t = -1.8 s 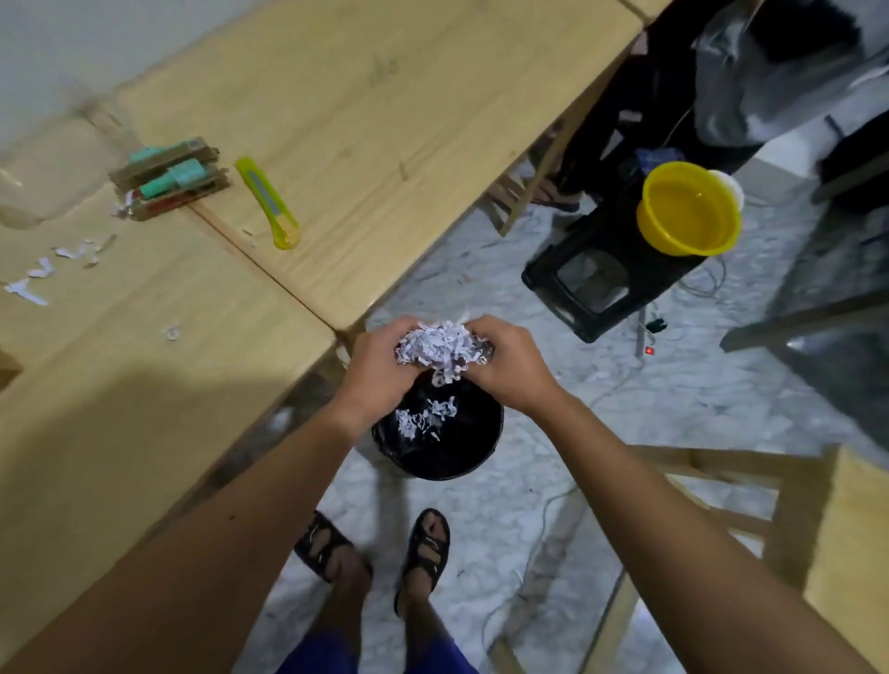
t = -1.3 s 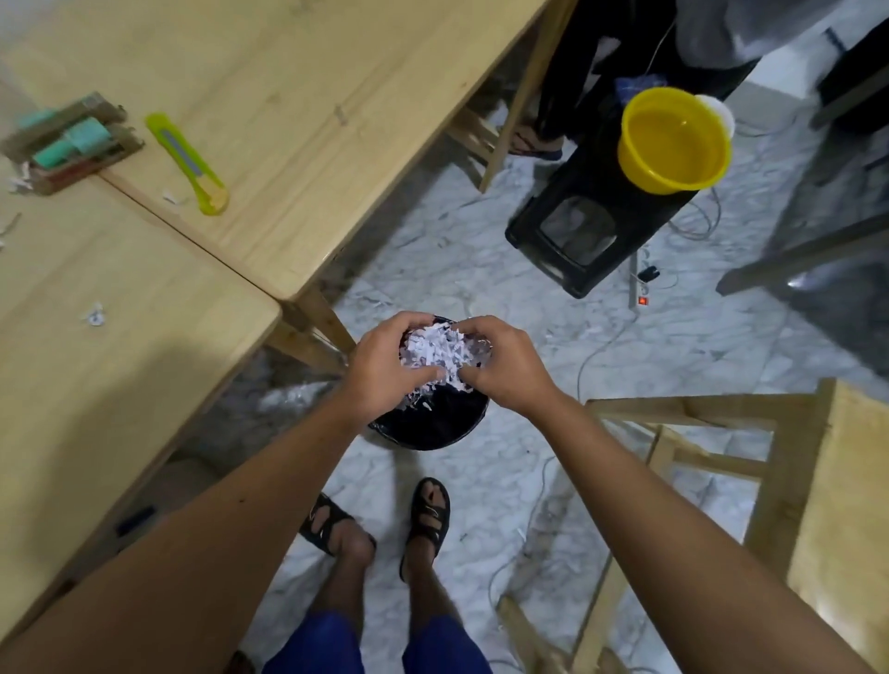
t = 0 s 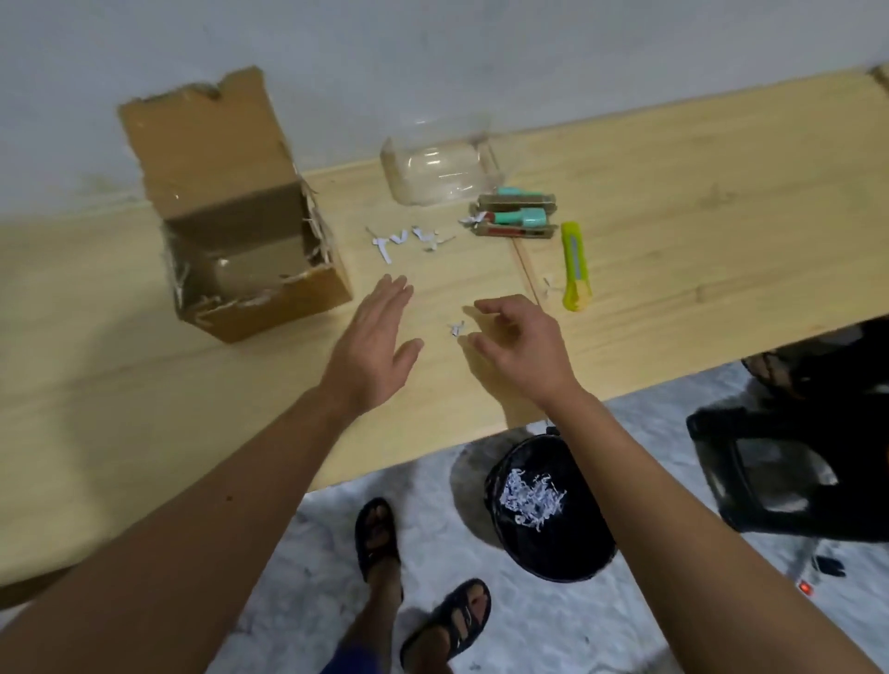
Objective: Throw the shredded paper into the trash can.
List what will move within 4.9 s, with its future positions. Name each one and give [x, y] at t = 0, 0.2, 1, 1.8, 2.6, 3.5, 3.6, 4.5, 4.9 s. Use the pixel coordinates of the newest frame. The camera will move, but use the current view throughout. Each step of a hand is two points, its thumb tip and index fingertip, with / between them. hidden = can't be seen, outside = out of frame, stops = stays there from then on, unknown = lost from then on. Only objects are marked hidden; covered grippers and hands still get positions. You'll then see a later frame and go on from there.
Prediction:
small white paper scraps: [408, 240] [408, 240] [408, 240] [408, 240] [391, 246] [434, 266] [441, 274] [463, 316] [585, 389]
left hand: [415, 338]/[405, 291] [411, 320]/[409, 286] [412, 321]/[395, 281] [406, 326]/[386, 287] [404, 320]/[383, 281] [409, 326]/[389, 286] [409, 325]/[389, 285] [407, 328]/[395, 296] [546, 374]/[545, 327]
right hand: [472, 338]/[476, 308] [443, 332]/[449, 317] [465, 284]/[461, 273] [442, 260]/[434, 246] [399, 267]/[392, 232] [437, 282]/[425, 263] [444, 298]/[427, 267] [478, 328]/[473, 325] [602, 406]/[598, 403]

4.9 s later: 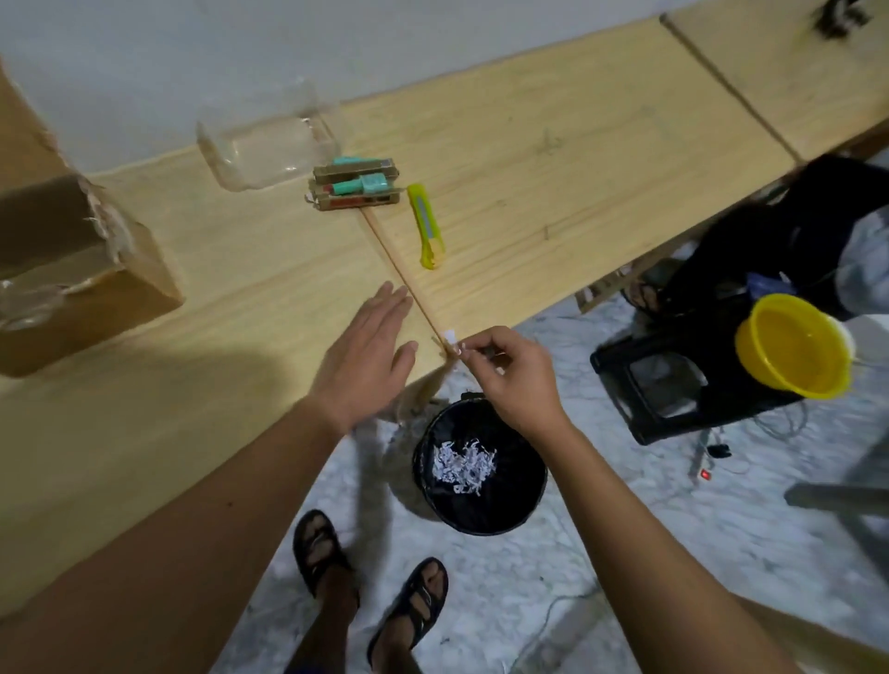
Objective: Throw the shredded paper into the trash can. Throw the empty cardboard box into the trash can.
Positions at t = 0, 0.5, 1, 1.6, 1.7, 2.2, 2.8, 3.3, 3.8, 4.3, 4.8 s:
small white paper scraps: [453, 342] [521, 429] [503, 439] hidden hidden hidden hidden hidden hidden hidden hidden
brown cardboard box: [67, 264] [67, 264] [67, 264] [67, 264] [67, 264] [67, 264] [116, 257] [147, 275] [243, 214] [558, 307] [533, 437]
left hand: [413, 336]/[404, 290] [431, 348]/[419, 303] [431, 349]/[423, 308] [417, 348]/[418, 304] [390, 332]/[390, 286] outside outside outside [61, 167]/[22, 134] [541, 271]/[501, 239] [554, 413]/[511, 375]
right hand: [471, 354]/[466, 352] [538, 439]/[533, 433] [537, 454]/[528, 442] [528, 428]/[514, 420] [504, 393]/[493, 384] [99, 217]/[83, 163] [48, 169]/[46, 148] [84, 216]/[102, 195] [210, 144]/[233, 140] [650, 288]/[669, 284] [618, 443]/[642, 434]

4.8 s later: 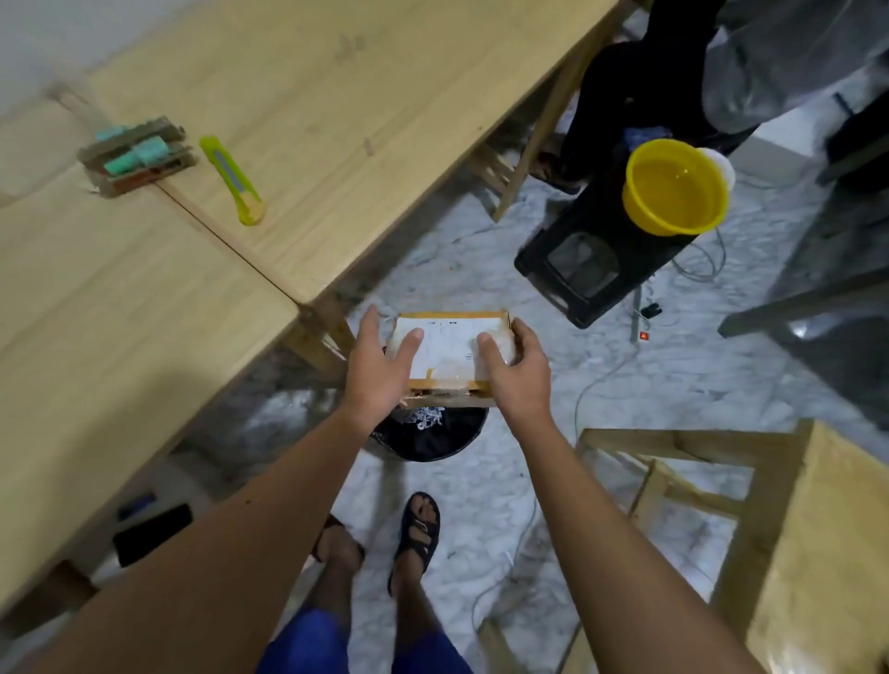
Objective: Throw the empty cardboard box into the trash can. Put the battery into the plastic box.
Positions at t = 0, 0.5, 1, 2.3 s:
brown cardboard box: [449, 356] [396, 388] stops
teal batteries in cardboard holder: [136, 156] [136, 156] [136, 156] [28, 118]
left hand: [418, 327]/[376, 305] [377, 294]/[339, 266] [86, 195]/[41, 167] [27, 254]/outside
right hand: [484, 335]/[513, 318] [450, 321]/[474, 297] [203, 197]/[226, 152] [41, 153]/[16, 88]

